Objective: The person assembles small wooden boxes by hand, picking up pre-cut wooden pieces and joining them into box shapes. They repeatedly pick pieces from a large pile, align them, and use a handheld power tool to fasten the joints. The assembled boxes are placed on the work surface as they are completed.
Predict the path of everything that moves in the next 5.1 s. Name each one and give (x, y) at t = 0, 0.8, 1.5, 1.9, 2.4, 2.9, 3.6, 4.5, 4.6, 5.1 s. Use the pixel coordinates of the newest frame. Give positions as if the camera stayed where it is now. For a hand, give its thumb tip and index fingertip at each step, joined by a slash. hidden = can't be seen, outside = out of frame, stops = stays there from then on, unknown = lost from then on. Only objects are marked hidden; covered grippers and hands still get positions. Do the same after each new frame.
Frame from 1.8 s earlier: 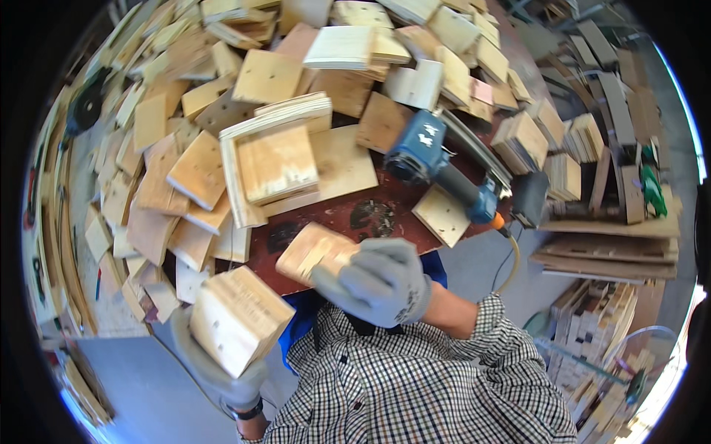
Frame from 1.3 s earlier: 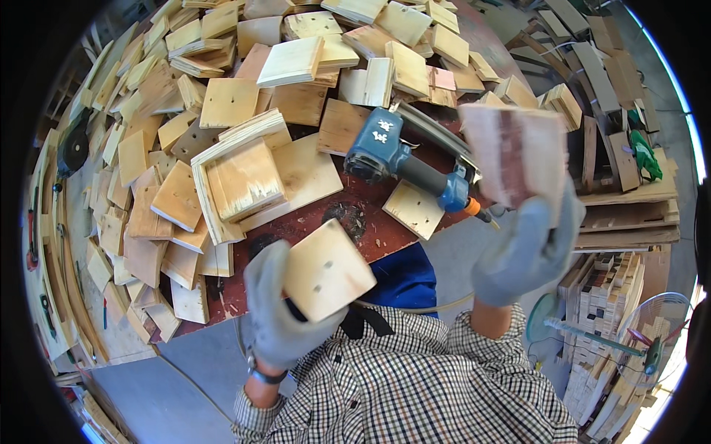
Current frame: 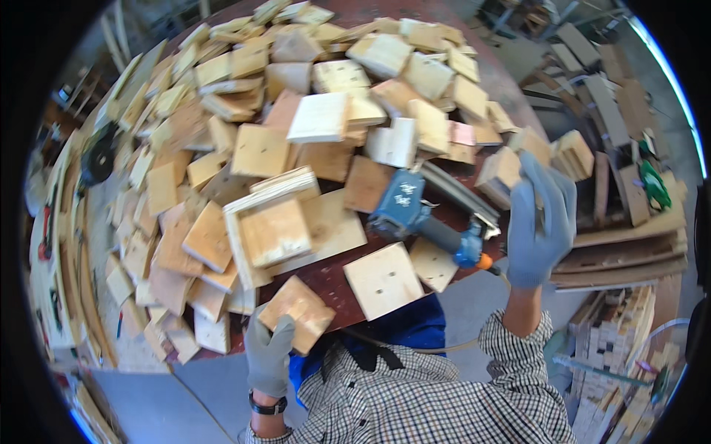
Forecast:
patchy tan plywood square: (297, 314) (309, 297) stops
pale plywood square with whitish edge: (274, 232) (274, 232) (272, 236) (268, 238) (269, 236) (259, 231) (255, 339) (277, 311) (267, 310) (259, 311)
orange-tan plywood square with nail holes: (209, 236) (209, 236) (209, 236) (209, 236) (209, 236) (209, 236) (209, 236) (209, 236) (207, 244) (214, 197)
left hand: (287, 319)/(281, 304) (293, 308)/(257, 290) (268, 266)/(268, 205) (266, 268)/(264, 209) (272, 274)/(263, 206) (274, 262)/(249, 193) (268, 335)/(225, 318) (296, 325)/(262, 293) (287, 324)/(253, 290) (290, 325)/(248, 296)
right hand: (523, 186)/(532, 158) (369, 262)/(369, 229) (280, 294)/(309, 256) (283, 292)/(306, 251) (278, 292)/(303, 245) (273, 300)/(285, 251) (284, 303)/(316, 247) (240, 259)/(230, 218) (211, 264)/(211, 225) (233, 205)/(235, 156)

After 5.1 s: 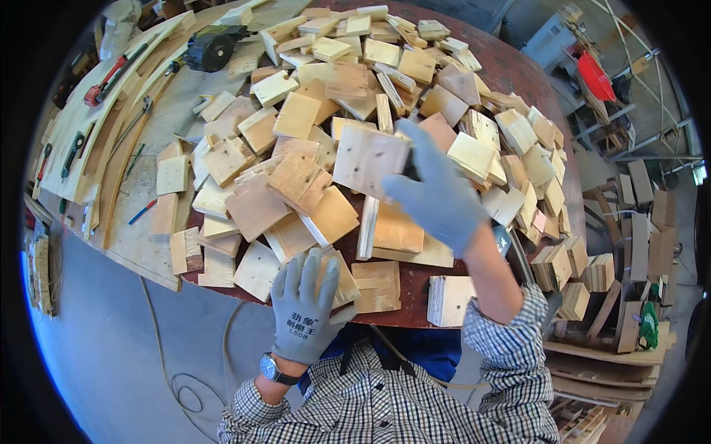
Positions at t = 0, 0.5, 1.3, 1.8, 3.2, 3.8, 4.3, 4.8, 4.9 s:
orange-tan plywood square with nail holes: (370, 162) (394, 227) (389, 222) (393, 222) (395, 225) (354, 126) (360, 141) stops
brown grooved plywood square with pale back: (299, 182) (299, 182) (299, 182) (299, 182) (299, 182) (323, 209) (403, 223) (396, 221) (393, 221)
left hand: (347, 306)/(334, 262) (381, 266)/(380, 233) (368, 250)/(367, 225) (358, 255)/(366, 221) (360, 245)/(350, 196) (323, 245)/(296, 178) (379, 252)/(398, 219) (363, 249)/(379, 216) (359, 249)/(378, 212)
right hand: (390, 180)/(402, 141) (416, 239)/(426, 208) (394, 254)/(424, 232) (406, 243)/(430, 210) (403, 256)/(418, 218) (373, 142)/(365, 122) (440, 246)/(452, 239) (411, 256)/(422, 238) (410, 255)/(418, 236)

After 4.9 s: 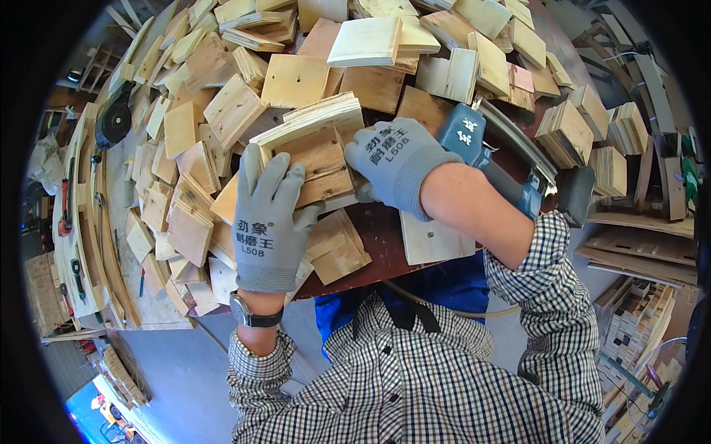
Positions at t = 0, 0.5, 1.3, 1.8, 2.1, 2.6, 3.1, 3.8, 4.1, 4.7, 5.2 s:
brown grooved plywood square with pale back: (314, 166) (312, 168) (312, 168) (315, 170) (310, 158) (387, 103) (327, 148) (340, 154) (356, 149) (363, 146) (389, 122)
pinkish-orange plywood square: (190, 232) (190, 232) (201, 226) (205, 248) (240, 220) (301, 210) (203, 200) stops
small yellow plywood piece: (181, 130) (181, 130) (181, 130) (181, 130) (181, 130) (181, 130) (181, 130) (192, 106) (187, 116) (176, 137) (168, 156)
orange plywood square with cream back: hidden hidden hidden hidden hidden hidden hidden hidden (200, 101) (167, 103) (265, 168)
left hand: (304, 212)/(295, 165) (290, 249)/(231, 193) (232, 247)/(162, 207) (191, 303)/(219, 190) (286, 277)/(211, 177) (332, 246)/(248, 182) (218, 187)/(176, 160) (204, 118)/(184, 92) (194, 123)/(160, 119) (181, 123)/(151, 90) (275, 228)/(239, 121)
right hand: (368, 189)/(371, 161) (367, 195)/(373, 155) (376, 175)/(383, 116) (341, 190)/(335, 138) (346, 168)/(343, 132) (448, 127)/(434, 96) (383, 170)/(380, 121) (397, 183)/(396, 134) (408, 183)/(410, 134) (414, 183)/(413, 135) (434, 161)/(434, 117)

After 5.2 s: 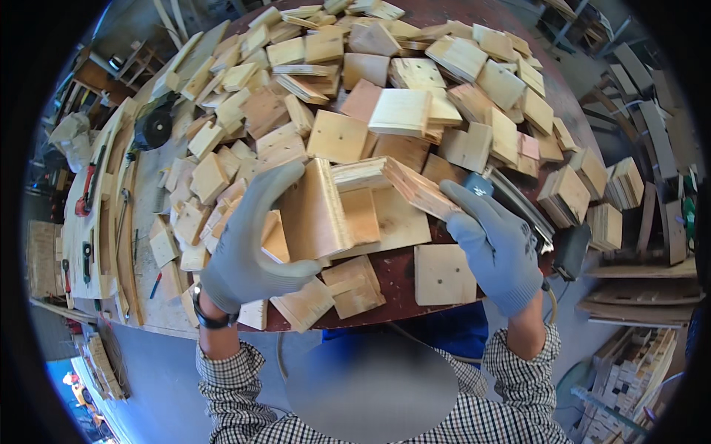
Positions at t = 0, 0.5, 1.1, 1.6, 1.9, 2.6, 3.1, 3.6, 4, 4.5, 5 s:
brown grooved plywood square with pale back: (420, 190) (418, 179) (416, 177) (388, 284) (297, 321) (409, 313) (361, 317) (336, 309) stops
orange plywood square with cream back: (314, 211) (352, 216) (347, 217) (347, 217) (347, 217) (347, 217) (348, 216) (359, 202) (353, 218) (348, 217) (348, 215)
left hand: (312, 262)/(297, 166) (338, 252)/(346, 201) (358, 258)/(335, 212) (371, 324)/(343, 266) (289, 329)/(283, 303) (411, 327)/(400, 294) (359, 326)/(339, 296) (327, 316)/(319, 289) stops
right hand: (450, 223)/(453, 186) (438, 206)/(447, 181) (441, 201)/(444, 172) (422, 313)/(413, 262) (399, 269)/(399, 231) (419, 252)/(412, 219) (365, 233)/(361, 205) (386, 207)/(399, 218) (377, 222)/(394, 204) (372, 245)/(375, 193) (371, 246)/(371, 197)

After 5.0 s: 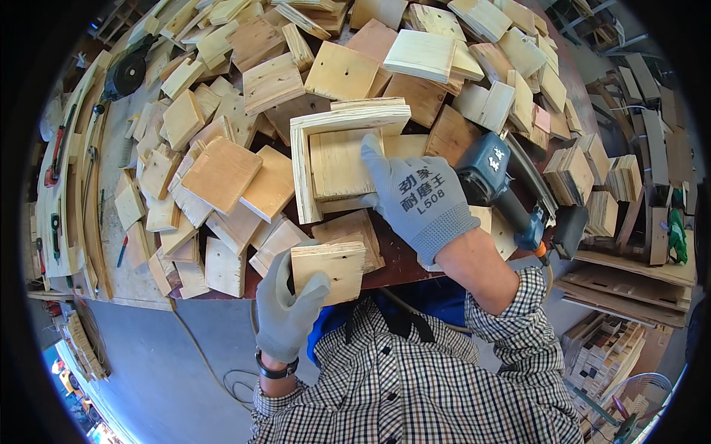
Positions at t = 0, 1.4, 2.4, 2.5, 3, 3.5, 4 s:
brown grooved plywood square with pale back: (328, 273) (352, 221) (342, 198) (341, 184) (347, 163) stops
orange plywood square with cream back: (345, 163) (351, 143) (351, 143) (351, 143) hidden hidden hidden
left hand: (323, 280)/(309, 249) (337, 231)/(293, 180) (312, 225)/(282, 178) (302, 215)/(274, 171) (327, 206)/(324, 167) (327, 208)/(324, 168) (321, 207)/(322, 167)
right hand: (369, 200)/(374, 145) (392, 233)/(403, 174) (387, 253)/(375, 190) (386, 236)/(377, 176) (393, 205)/(375, 154) (388, 195)/(374, 149) (389, 196)/(371, 149)

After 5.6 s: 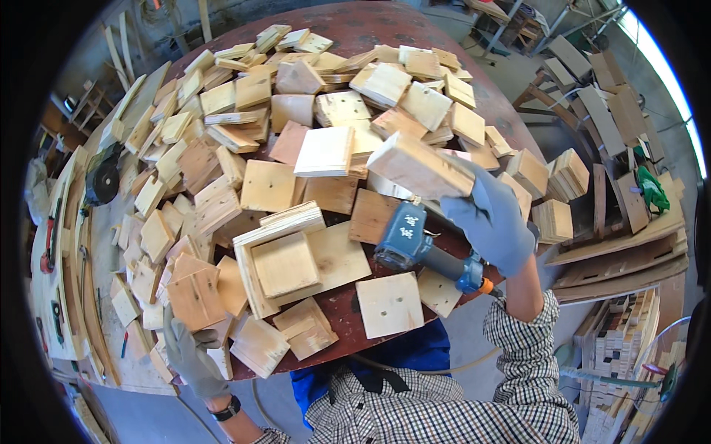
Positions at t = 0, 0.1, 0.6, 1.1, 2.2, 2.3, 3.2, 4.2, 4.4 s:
thick stacked plywood block with two holes: (390, 304) (390, 304) (390, 304) (390, 304) (390, 304) (390, 304) (330, 273) (367, 349) (380, 338)
smooth pale yellow plywood square: (420, 168) (392, 203) (282, 264) (283, 264) (283, 264) (283, 264) (290, 261) stops
rough brown plywood square with pale back: (198, 297) (200, 294) (202, 288) (229, 292) (196, 294) (197, 295) (197, 303) stops
left hand: (176, 323)/(170, 305) (182, 322)/(178, 304) (197, 338)/(173, 313) (219, 336)/(201, 309) (203, 332)/(195, 316) (201, 332)/(195, 315) (282, 291)/(289, 251) (280, 284)/(296, 247) (276, 287)/(282, 248)
right hand: (445, 200)/(443, 166) (421, 230)/(407, 186) (324, 273)/(293, 266) (324, 291)/(301, 248) (395, 330)/(378, 277) (396, 328)/(377, 276) (357, 291)/(323, 240) (375, 353)/(345, 309) (377, 345)/(353, 309)

